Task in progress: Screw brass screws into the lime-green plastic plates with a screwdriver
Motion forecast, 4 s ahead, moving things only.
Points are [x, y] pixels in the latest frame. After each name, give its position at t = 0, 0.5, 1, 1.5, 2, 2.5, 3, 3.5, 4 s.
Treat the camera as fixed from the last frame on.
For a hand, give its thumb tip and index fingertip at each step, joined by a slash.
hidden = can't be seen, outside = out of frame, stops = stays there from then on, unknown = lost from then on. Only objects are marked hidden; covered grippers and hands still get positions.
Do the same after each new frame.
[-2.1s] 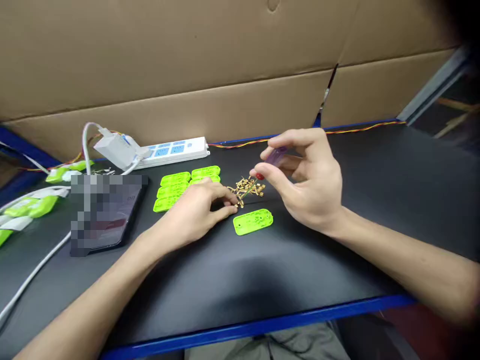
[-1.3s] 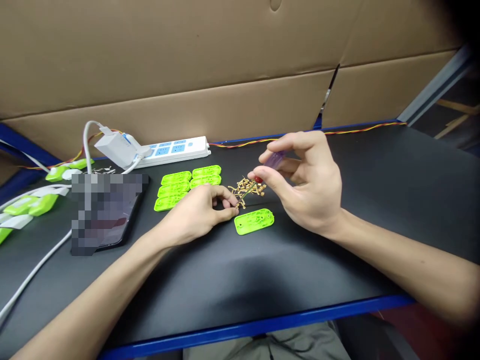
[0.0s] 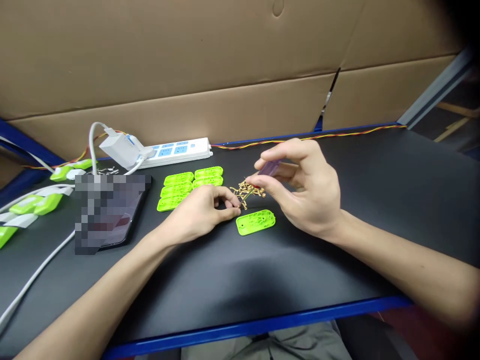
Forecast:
screwdriver with purple and red handle: [263, 173] [258, 174] [253, 172] [250, 171] [253, 168] [257, 175] stops
left hand: [242, 210]/[240, 212] [243, 209]/[242, 211] [249, 208]/[244, 212] [250, 209]/[245, 212] [253, 209]/[249, 212] [252, 210]/[249, 212] [247, 207]/[246, 206] [235, 198]/[240, 198] [237, 199]/[240, 199]
right hand: [257, 183]/[262, 160] [256, 183]/[257, 159] [254, 182]/[242, 144] [255, 176]/[232, 135] [257, 172]/[240, 132] [245, 181]/[240, 153] [248, 181]/[241, 155] [248, 181]/[239, 157] [248, 180]/[237, 159]

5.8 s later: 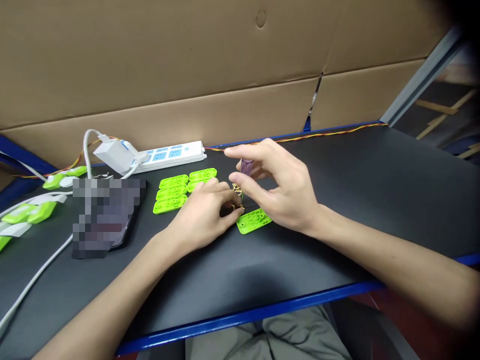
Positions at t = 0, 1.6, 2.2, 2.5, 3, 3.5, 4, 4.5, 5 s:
right hand: [237, 178]/[226, 157] [244, 176]/[225, 148] [240, 175]/[224, 147] [247, 169]/[225, 138] [236, 178]/[219, 153] [234, 180]/[225, 156] [235, 181]/[226, 158] [238, 176]/[226, 155] [239, 177]/[224, 156]

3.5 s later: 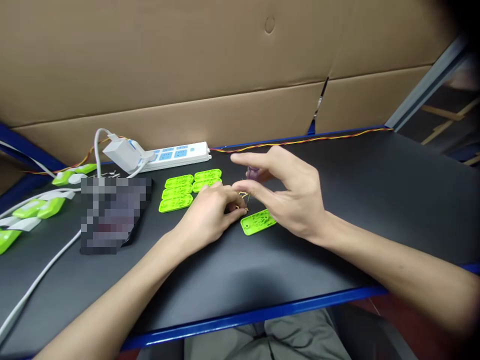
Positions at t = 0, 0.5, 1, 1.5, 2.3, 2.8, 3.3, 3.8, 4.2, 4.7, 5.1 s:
screwdriver with purple and red handle: [252, 177] [252, 177] [250, 173] [246, 173] [251, 175] [286, 153] [279, 159] [277, 163] [270, 169] [273, 164] [276, 160]
small brass screw: [246, 209] [246, 210] [246, 210] [246, 209] hidden hidden hidden [268, 210] [266, 211] [264, 210] hidden
left hand: [246, 209]/[243, 213] [247, 209]/[242, 213] [246, 209]/[242, 213] [245, 210]/[243, 212] [245, 208]/[242, 212] [261, 212]/[260, 213] [265, 216]/[264, 213] [264, 231]/[253, 217] [264, 230]/[254, 219] [261, 231]/[253, 219] [258, 234]/[250, 217]
right hand: [241, 181]/[233, 157] [241, 182]/[233, 160] [245, 178]/[233, 157] [245, 179]/[232, 158] [247, 182]/[240, 163] [283, 150]/[284, 128] [270, 163]/[270, 141] [270, 166]/[267, 145] [263, 171]/[259, 152] [268, 164]/[266, 145] [269, 160]/[265, 147]

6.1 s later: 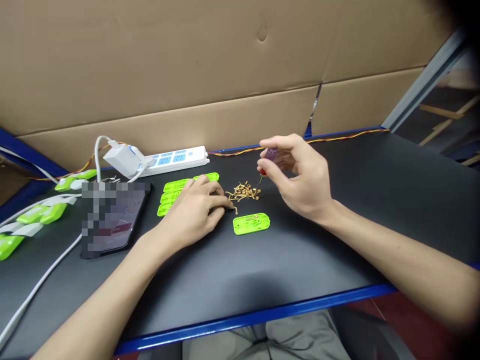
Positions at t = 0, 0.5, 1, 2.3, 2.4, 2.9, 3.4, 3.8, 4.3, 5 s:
screwdriver with purple and red handle: [267, 162] [263, 165] [266, 164] [271, 158] [269, 160] [267, 163] [266, 165] [265, 168] stops
left hand: [224, 204]/[234, 210] [222, 201]/[231, 199] [226, 199]/[240, 193] [244, 204]/[250, 202] [247, 206]/[252, 204] [247, 207]/[245, 207] [246, 207]/[244, 208] [246, 209]/[247, 205] [246, 208]/[245, 207] [247, 207]/[245, 209]
right hand: [264, 165]/[260, 146] [260, 168]/[258, 153] [263, 166]/[260, 148] [268, 157]/[266, 138] [266, 159]/[264, 140] [263, 165]/[259, 145] [262, 166]/[259, 148] [261, 168]/[259, 151] [261, 169]/[259, 155] [259, 172]/[256, 157]

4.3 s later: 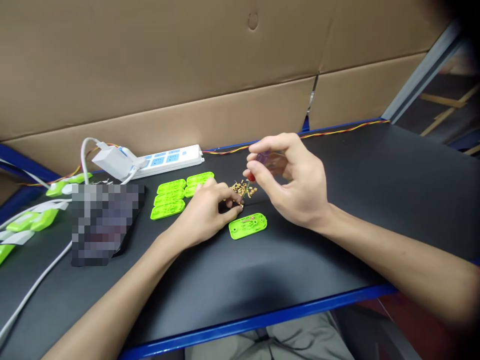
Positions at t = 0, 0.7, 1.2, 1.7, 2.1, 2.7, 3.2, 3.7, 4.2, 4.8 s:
screwdriver with purple and red handle: [257, 168] [255, 170] [254, 170] [249, 173] [244, 174] stops
left hand: [242, 208]/[241, 207] [243, 207]/[241, 209] [243, 207]/[242, 209] [244, 207]/[244, 209] [243, 206]/[243, 209] [243, 206]/[240, 209] [243, 206]/[241, 209] [243, 205]/[240, 209] [227, 195]/[229, 196] [233, 210]/[230, 210]
right hand: [253, 168]/[251, 153] [252, 171]/[248, 156] [252, 172]/[247, 157] [246, 178]/[237, 162] [244, 182]/[225, 164] [246, 171]/[226, 141] [236, 175]/[228, 151] [244, 172]/[224, 147] [238, 177]/[229, 155] [240, 178]/[228, 157]

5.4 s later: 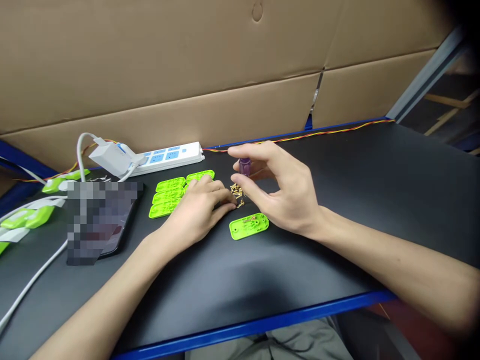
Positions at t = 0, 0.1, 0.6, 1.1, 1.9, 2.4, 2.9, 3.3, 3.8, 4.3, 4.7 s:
right hand: [243, 178]/[228, 156] [243, 177]/[229, 155] [241, 178]/[230, 153] [241, 172]/[227, 138] [239, 171]/[220, 140] [234, 172]/[222, 147] [240, 169]/[222, 140] [241, 171]/[222, 141] [238, 174]/[221, 144] [242, 175]/[222, 137] [241, 177]/[221, 138]

